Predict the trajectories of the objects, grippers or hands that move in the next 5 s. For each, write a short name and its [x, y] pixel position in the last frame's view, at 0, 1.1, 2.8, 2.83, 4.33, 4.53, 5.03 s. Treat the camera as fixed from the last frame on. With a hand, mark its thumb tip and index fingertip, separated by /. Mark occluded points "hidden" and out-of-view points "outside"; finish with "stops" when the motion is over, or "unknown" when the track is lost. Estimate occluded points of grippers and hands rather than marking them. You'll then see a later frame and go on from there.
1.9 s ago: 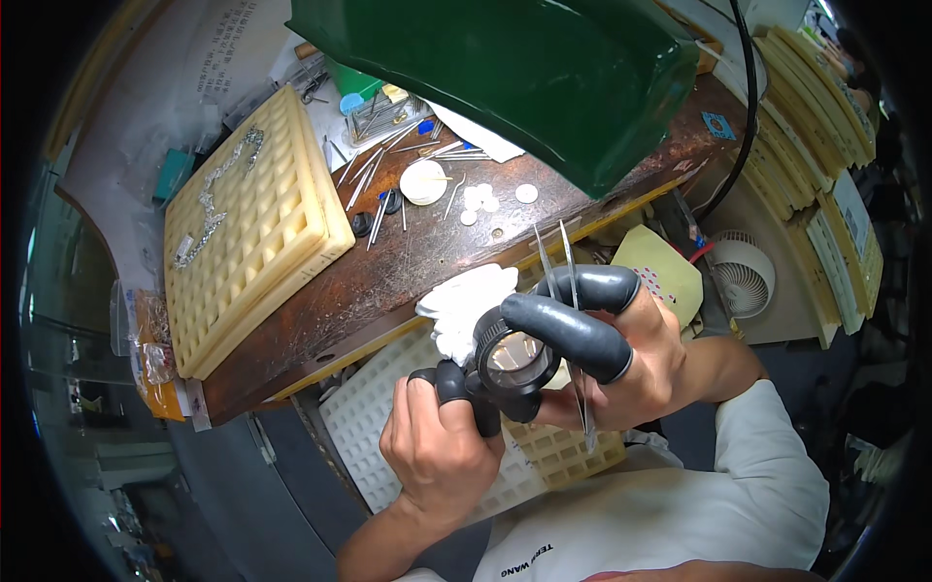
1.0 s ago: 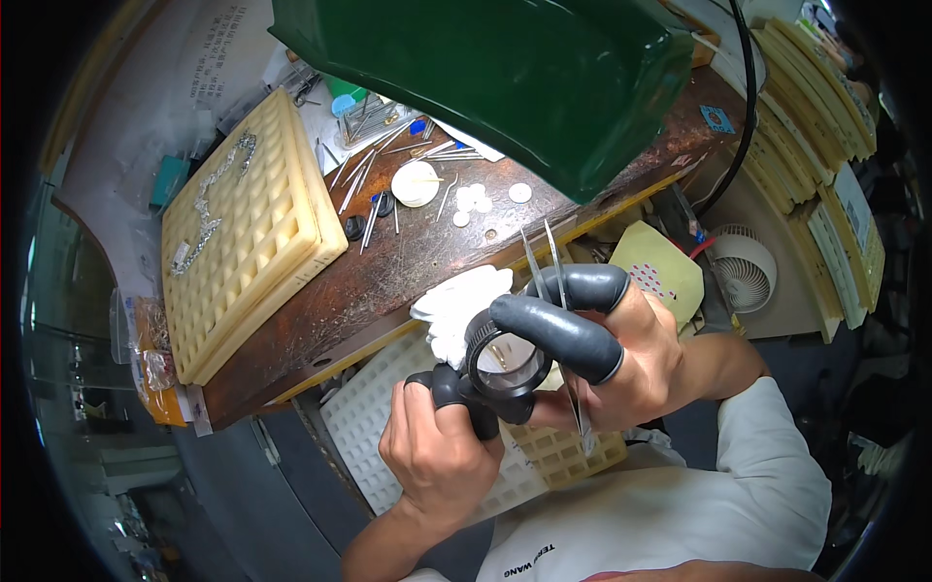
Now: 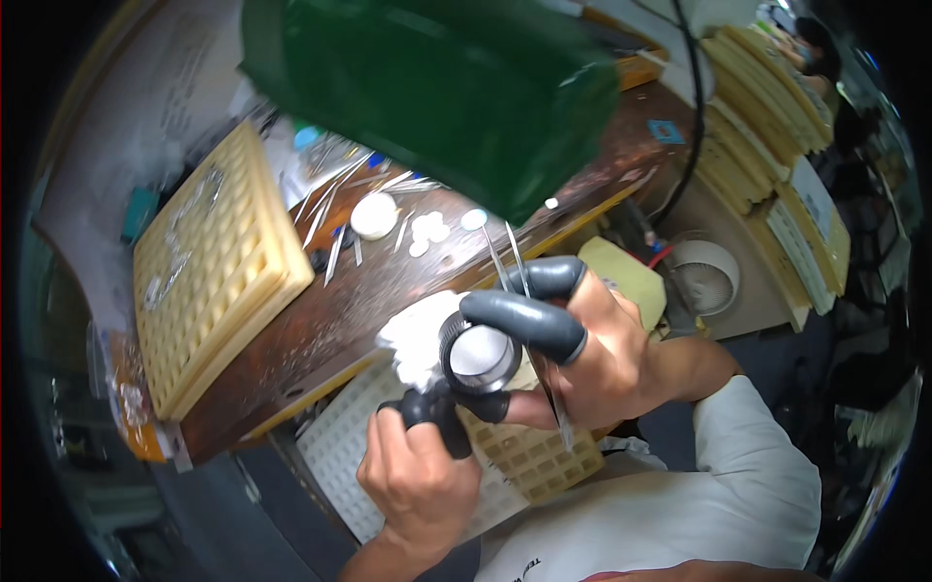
black jeweler's loupe: [479, 354] [630, 127] stops
long steel tweezers: [533, 335] [564, 383] [550, 397] [550, 397] [557, 390] [563, 375] [564, 376]
small pointed pliers: [441, 393] [445, 375] stops
right hand: [495, 389]/[490, 294] [515, 380]/[510, 344] [517, 404]/[493, 365] [518, 404]/[494, 365] [516, 393]/[497, 360] [525, 383]/[497, 347] [540, 376]/[509, 347]

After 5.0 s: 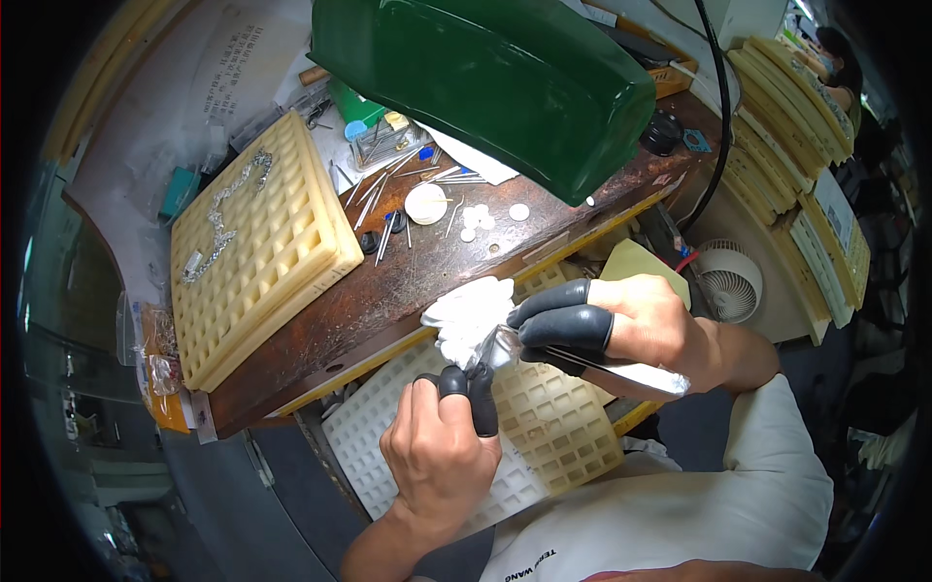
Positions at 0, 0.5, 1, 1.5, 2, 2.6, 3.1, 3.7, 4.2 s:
long steel tweezers: [594, 364] [596, 344] [595, 345] [594, 344] [594, 353] stops

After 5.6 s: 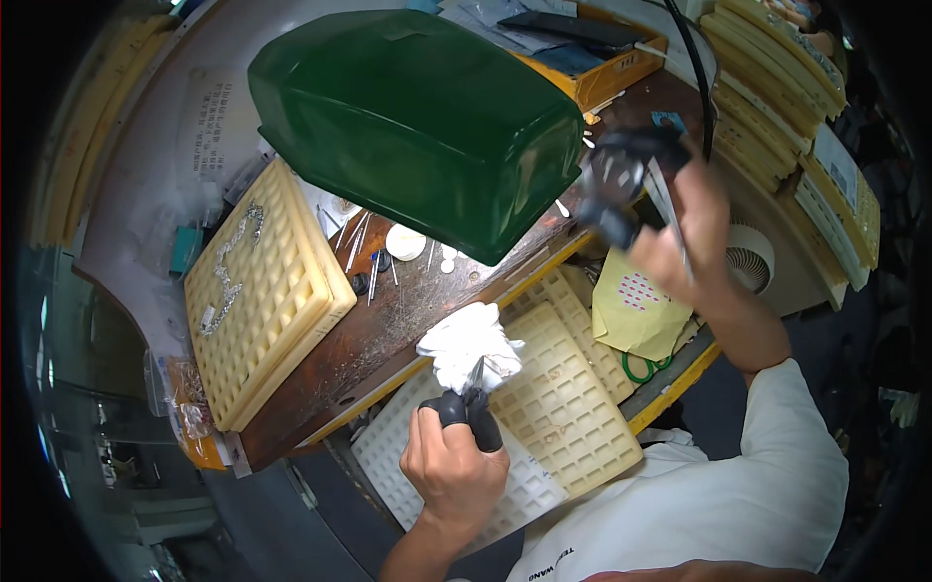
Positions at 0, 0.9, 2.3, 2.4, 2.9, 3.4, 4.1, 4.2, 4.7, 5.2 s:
black jeweler's loupe: [613, 175] [499, 369] [507, 391] [506, 391] [526, 376] [657, 109] [647, 113] stops
long steel tweezers: [667, 215] [551, 366] [560, 378] [560, 376] [570, 364] [689, 138] [598, 392] [594, 397] [583, 397] [592, 395]
small pointed pliers: [473, 383] [475, 415] [474, 405] [474, 405] [478, 400] [478, 387] [477, 379] stops
left hand: [480, 404]/[464, 439] [482, 415]/[464, 424] [491, 398]/[453, 390] [491, 398]/[455, 389] [486, 399]/[456, 397] [486, 393]/[458, 403] [486, 396]/[465, 430] [489, 397]/[464, 431] [493, 397]/[465, 432] [470, 413]/[464, 425]
right hand: [608, 218]/[614, 158] [514, 423]/[500, 330] [544, 436]/[513, 359] [547, 440]/[511, 356] [547, 420]/[532, 343] [660, 141]/[693, 122] [566, 398]/[555, 364] [561, 395]/[548, 369] [549, 396]/[534, 368] [563, 401]/[536, 372]

